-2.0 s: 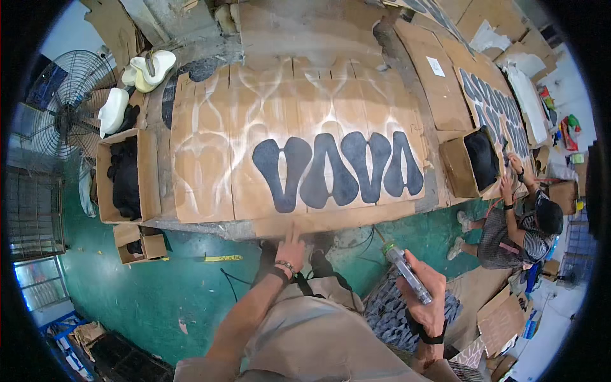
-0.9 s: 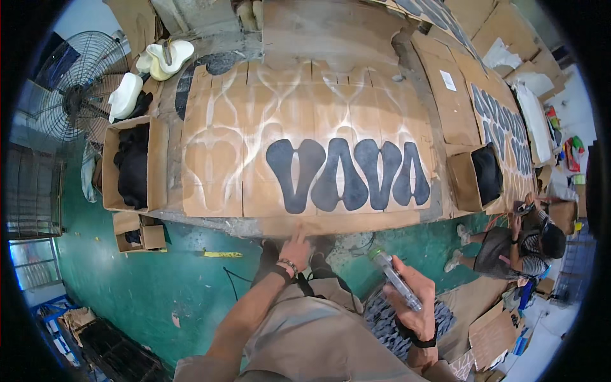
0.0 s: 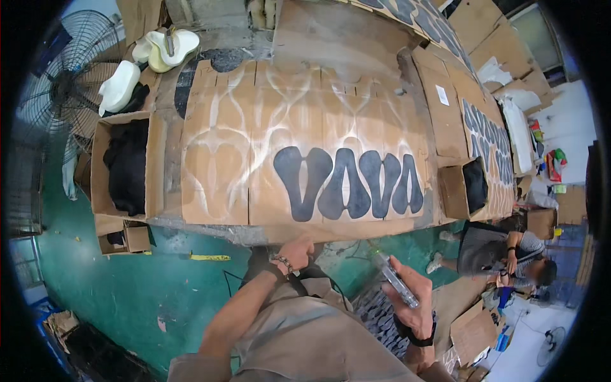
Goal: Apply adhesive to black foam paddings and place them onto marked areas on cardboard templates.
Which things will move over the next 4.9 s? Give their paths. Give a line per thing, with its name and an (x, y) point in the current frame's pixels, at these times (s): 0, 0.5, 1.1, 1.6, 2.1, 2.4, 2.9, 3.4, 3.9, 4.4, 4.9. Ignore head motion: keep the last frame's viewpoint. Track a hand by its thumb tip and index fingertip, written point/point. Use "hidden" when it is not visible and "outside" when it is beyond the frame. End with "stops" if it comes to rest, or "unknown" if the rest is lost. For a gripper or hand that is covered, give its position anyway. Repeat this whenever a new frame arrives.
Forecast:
metal adhesive spray gun: (395, 280) (342, 280) (370, 267) (323, 249) (317, 246) (319, 248) (320, 247) (325, 248) (320, 249) stops
black foam saddle padding: hidden hidden hidden hidden hidden hidden (111, 155) (232, 196) (239, 193) (219, 168) (221, 184)
left hand: (302, 255)/(309, 252) (269, 249)/(270, 247) (225, 251)/(227, 249) (216, 235)/(216, 233) (147, 180)/(140, 168) (149, 169)/(147, 168) (115, 166)/(118, 173) (207, 177)/(206, 187) (223, 190)/(222, 188) (202, 171)/(203, 163) (211, 198)/(192, 186)
right hand: (385, 289)/(392, 258) (337, 291)/(344, 267) (367, 274)/(373, 250) (329, 255)/(324, 241) (322, 259)/(322, 242) (324, 258)/(322, 246) (324, 257)/(322, 239) (328, 253)/(323, 239) (324, 259)/(324, 247) stops

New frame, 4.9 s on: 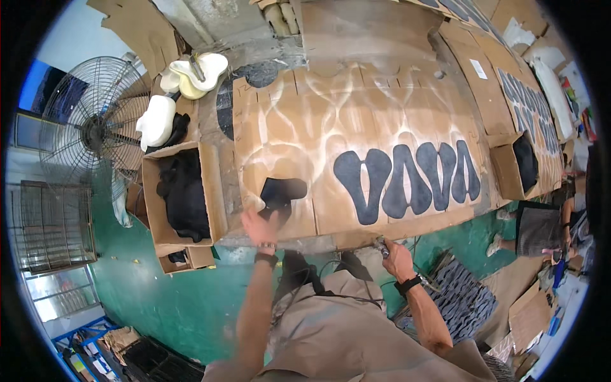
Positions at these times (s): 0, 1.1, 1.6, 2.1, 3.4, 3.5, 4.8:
black foam saddle padding: (280, 198) (268, 197) (290, 168) (295, 176) (289, 153) (290, 162) (289, 175)
left hand: (271, 213)/(250, 204) (250, 190)/(258, 191) (256, 176)/(273, 167) (278, 190)/(283, 190) (262, 154)/(269, 149) (267, 164)/(273, 161) (294, 190)/(292, 186)

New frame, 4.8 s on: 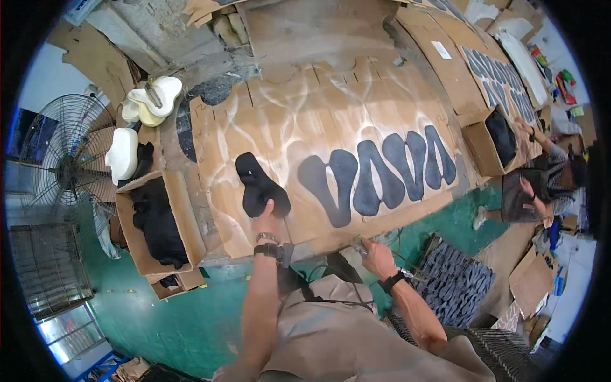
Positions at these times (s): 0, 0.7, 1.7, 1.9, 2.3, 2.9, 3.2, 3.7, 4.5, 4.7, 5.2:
black foam saddle padding: (261, 187) (294, 202) (290, 210) (292, 212) (292, 211) (287, 208) (288, 209) (288, 209) (284, 205) (293, 204) (285, 203)
left hand: (267, 201)/(265, 197) (307, 220)/(301, 215) (281, 182)/(280, 173) (296, 192)/(298, 188) (297, 199)/(298, 199) (277, 173)/(275, 164) (277, 174)/(275, 166) (277, 173)/(275, 169) (280, 171)/(274, 165) (292, 185)/(288, 178) (312, 229)/(311, 222)

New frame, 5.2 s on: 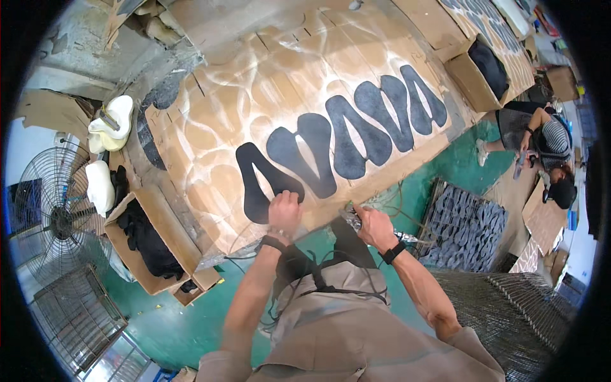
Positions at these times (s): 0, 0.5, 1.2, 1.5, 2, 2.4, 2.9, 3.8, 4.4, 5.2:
metal adhesive spray gun: (352, 219) (352, 219) (352, 220) (354, 218) (368, 228) (382, 276) (387, 285) (417, 268) (427, 283) (427, 285)
left hand: (300, 205)/(296, 198) (300, 203)/(298, 201) (267, 214)/(265, 206) (290, 228)/(284, 208) (310, 228)/(295, 201) (311, 227)/(296, 201) (312, 228)/(295, 201) (311, 228)/(293, 201) (316, 217)/(300, 198) (346, 221)/(326, 212)
right hand: (363, 225)/(358, 209) (363, 224)/(358, 209) (363, 224)/(359, 210) (365, 223)/(359, 208) (378, 235)/(365, 213) (392, 285)/(371, 251) (406, 293)/(377, 259) (430, 276)/(402, 242) (440, 294)/(420, 267) (438, 295)/(413, 273)

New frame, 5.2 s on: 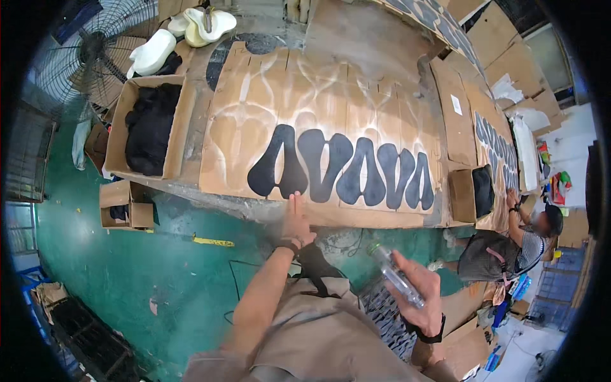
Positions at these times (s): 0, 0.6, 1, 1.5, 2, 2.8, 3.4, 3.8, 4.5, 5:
metal adhesive spray gun: (395, 275) (391, 261) (385, 274) (392, 282) (392, 280) (382, 277) (394, 272) (396, 275) (393, 259) (402, 268)
right hand: (397, 296)/(392, 254) (383, 275)/(387, 239) (388, 297)/(378, 253) (395, 300)/(385, 259) (392, 289)/(386, 256) (385, 293)/(376, 257) (390, 283)/(391, 250) (397, 295)/(391, 254) (393, 282)/(389, 239) (393, 279)/(399, 246)

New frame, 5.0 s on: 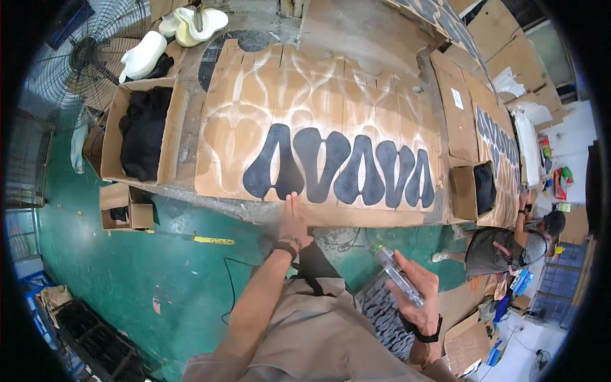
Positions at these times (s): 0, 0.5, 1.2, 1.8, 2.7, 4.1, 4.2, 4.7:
metal adhesive spray gun: (398, 275) (396, 286) (386, 298) (393, 293) (391, 294) (395, 285) (389, 293) (372, 294)
left hand: (310, 238)/(298, 221) (286, 235)/(282, 230) (238, 215)/(225, 195) unknown
right hand: (389, 285)/(396, 253) (393, 298)/(394, 266) (391, 311)/(383, 275) (395, 307)/(394, 273) (390, 308)/(389, 276) (389, 301)/(395, 268) (383, 302)/(387, 272) (372, 306)/(370, 275)

